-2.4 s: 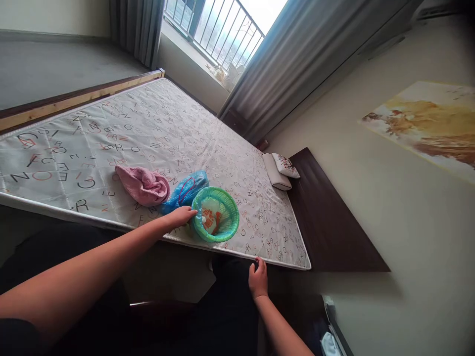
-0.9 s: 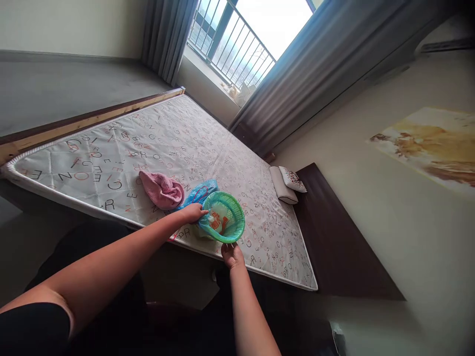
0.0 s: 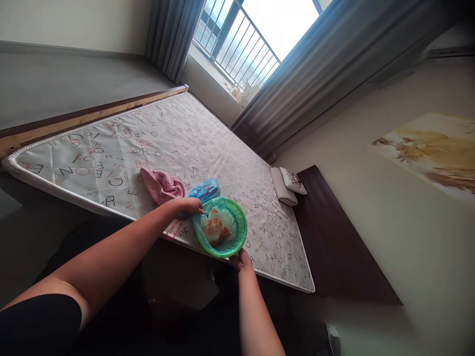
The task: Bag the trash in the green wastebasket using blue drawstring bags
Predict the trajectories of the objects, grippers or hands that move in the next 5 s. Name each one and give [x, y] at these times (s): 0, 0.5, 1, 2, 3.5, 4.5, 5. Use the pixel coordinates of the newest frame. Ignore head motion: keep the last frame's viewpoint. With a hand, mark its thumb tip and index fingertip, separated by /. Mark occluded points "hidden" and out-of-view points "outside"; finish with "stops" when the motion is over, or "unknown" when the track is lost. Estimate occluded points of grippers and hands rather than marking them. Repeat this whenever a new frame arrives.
green plastic wastebasket: [220, 227] [219, 221] [214, 222] [201, 226] stops
blue drawstring bag with trash: [220, 227] [220, 221] [218, 221] [214, 221] [216, 218] [217, 223] [221, 224]
left hand: [203, 215]/[197, 214] [205, 207]/[201, 206] [210, 199]/[209, 198] [206, 188]/[208, 184] [216, 174]/[213, 193] [237, 192]/[243, 190] [241, 210]/[243, 207]
right hand: [232, 239]/[231, 235] [240, 234]/[240, 235] [239, 227]/[243, 228] [265, 226]/[269, 226] [249, 210]/[250, 201] [244, 197]/[248, 194] [264, 197]/[265, 196]

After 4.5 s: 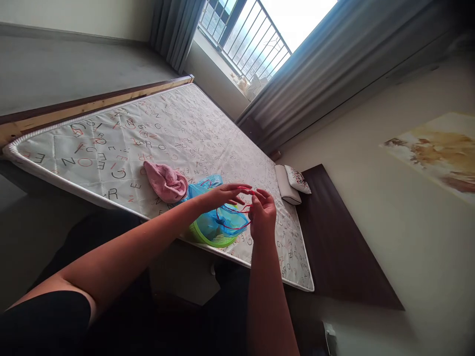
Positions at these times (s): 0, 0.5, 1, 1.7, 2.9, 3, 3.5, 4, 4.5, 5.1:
blue drawstring bag with trash: [223, 222] [227, 223] [227, 221] [229, 223] [223, 227] [224, 228] [231, 226] [230, 224] [227, 229] [226, 231]
left hand: [245, 190]/[251, 189] [248, 209]/[251, 207] [244, 211]/[245, 204] [251, 207]/[254, 207] unknown
right hand: [252, 196]/[256, 193] [273, 197]/[274, 195] [285, 206]/[288, 192] [298, 205]/[306, 197] [243, 208]/[244, 207] [244, 208]/[242, 210] [273, 209]/[266, 211] [271, 209]/[265, 210] [261, 209]/[259, 201] [243, 227]/[241, 221]

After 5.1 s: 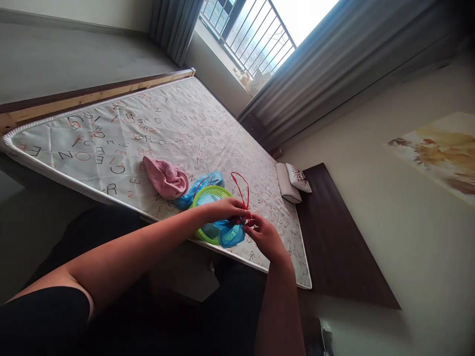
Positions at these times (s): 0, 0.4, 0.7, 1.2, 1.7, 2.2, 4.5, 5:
blue drawstring bag with trash: [226, 228] [227, 226] [224, 227] [222, 224] [224, 227] [225, 228] [221, 218] [230, 209]
left hand: [253, 215]/[247, 220] [251, 212]/[244, 216] [247, 212]/[242, 213] [244, 215]/[241, 213] [239, 210]/[239, 212] [243, 220]/[241, 222] [214, 204]/[220, 194] unknown
right hand: [243, 225]/[242, 219] [252, 219]/[249, 222] [237, 221]/[232, 223] [246, 216]/[249, 209] [239, 215]/[240, 212] [248, 210]/[234, 216] [222, 217]/[236, 207] [255, 192]/[254, 193]

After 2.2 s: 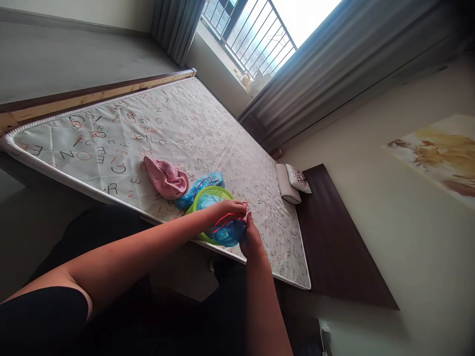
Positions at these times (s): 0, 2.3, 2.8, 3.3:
green plastic wastebasket: [210, 214] [210, 214] [209, 220] [209, 227]
blue drawstring bag with trash: [226, 228] [222, 218] [230, 209] [249, 177]
left hand: [243, 220]/[242, 223] [215, 204]/[221, 194] unknown
right hand: [248, 211]/[234, 216] [222, 217]/[236, 207] [256, 193]/[254, 193] [287, 145]/[291, 141]

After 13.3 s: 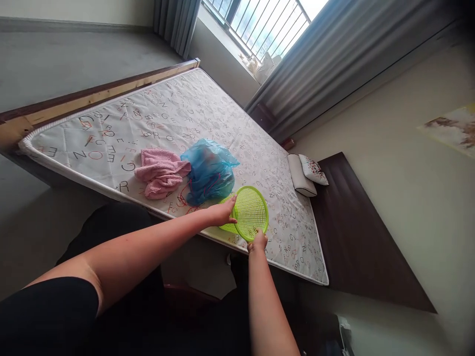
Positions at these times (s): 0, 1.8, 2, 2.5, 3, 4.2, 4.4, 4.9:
green plastic wastebasket: [247, 214] [256, 205] stops
crumpled blue drawstring bag: [212, 189] [212, 189] [212, 189] [212, 189] [212, 189] [227, 186] [223, 186] [222, 187]
left hand: [236, 223]/[238, 196] [201, 194]/[197, 185] [207, 194]/[206, 192] [217, 198]/[222, 182] [210, 210]/[212, 197] [229, 185]/[227, 187] [226, 181]/[224, 186] [225, 180]/[225, 182]
right hand: [257, 224]/[258, 220] [250, 241]/[254, 239] stops

